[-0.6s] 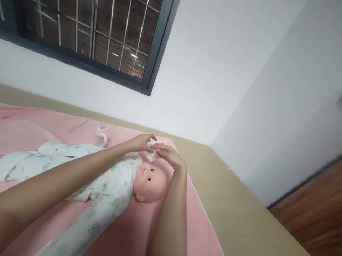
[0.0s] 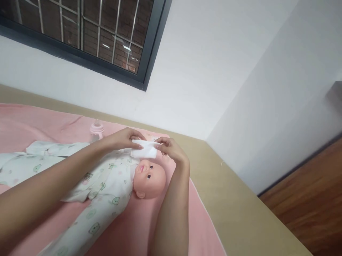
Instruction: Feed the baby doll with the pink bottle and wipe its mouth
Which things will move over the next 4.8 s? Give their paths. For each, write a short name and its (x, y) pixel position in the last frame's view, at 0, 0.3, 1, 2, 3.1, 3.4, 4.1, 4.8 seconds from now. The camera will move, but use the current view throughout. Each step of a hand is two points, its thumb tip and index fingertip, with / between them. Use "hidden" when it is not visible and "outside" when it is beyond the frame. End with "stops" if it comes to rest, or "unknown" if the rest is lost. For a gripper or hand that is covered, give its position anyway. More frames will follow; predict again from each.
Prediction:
white wipe: (145, 149) (144, 147) (134, 167) (134, 164) (137, 163) stops
left hand: (144, 149)/(145, 144) (142, 149)/(144, 149) (137, 165)/(136, 167) (135, 165)/(135, 168) (138, 162)/(141, 164) (141, 163)/(145, 164) (142, 164)/(146, 166) (140, 164)/(144, 165)
right hand: (154, 147)/(154, 146) (149, 143)/(148, 137) (156, 150)/(153, 151) stops

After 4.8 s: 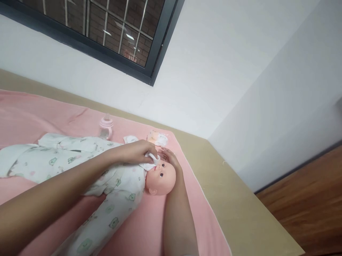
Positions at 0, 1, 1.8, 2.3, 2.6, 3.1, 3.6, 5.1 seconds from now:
white wipe: (151, 163) (150, 160) (153, 164) (153, 163) (150, 161) (148, 164) (149, 159) (145, 144)
left hand: (154, 162)/(157, 163) (152, 161)/(154, 161) (155, 162)/(160, 165) (156, 161)/(159, 163) (154, 160)/(157, 161) (150, 166)/(153, 166) (151, 160)/(154, 159) (148, 148)/(149, 147)
right hand: (163, 150)/(162, 148) (164, 150)/(162, 149) (164, 151)/(163, 149) (164, 150)/(163, 150) (164, 150)/(162, 150) (163, 150)/(162, 148) (162, 150)/(162, 148) (159, 150)/(153, 152)

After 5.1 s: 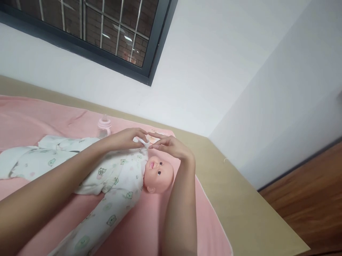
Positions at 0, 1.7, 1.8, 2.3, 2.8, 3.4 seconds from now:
white wipe: (143, 143) (154, 152) stops
pink baby bottle: (104, 127) (104, 127) (104, 127) (102, 127) (103, 124) (136, 128)
clear bottle cap: hidden (168, 151) (168, 151) (172, 149) (176, 148) (158, 118)
left hand: (145, 146)/(146, 145) (101, 122)/(97, 109) (102, 124)/(98, 111) (108, 130)/(106, 123) (110, 126)/(109, 114) (142, 138)/(146, 117)
right hand: (155, 148)/(149, 150) (169, 147)/(169, 145) (172, 146)/(172, 144) unknown

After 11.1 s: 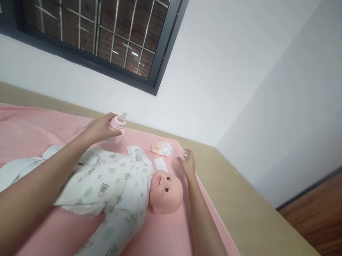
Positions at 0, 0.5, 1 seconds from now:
pink baby bottle: (116, 128) (103, 137) (102, 137)
clear bottle cap: (184, 154) (180, 163) (183, 162)
left hand: (122, 131)/(119, 121) (106, 138)/(101, 132) (110, 140)/(99, 121)
right hand: (179, 157)/(185, 150) (178, 168)/(183, 158) (181, 162)/(185, 157)

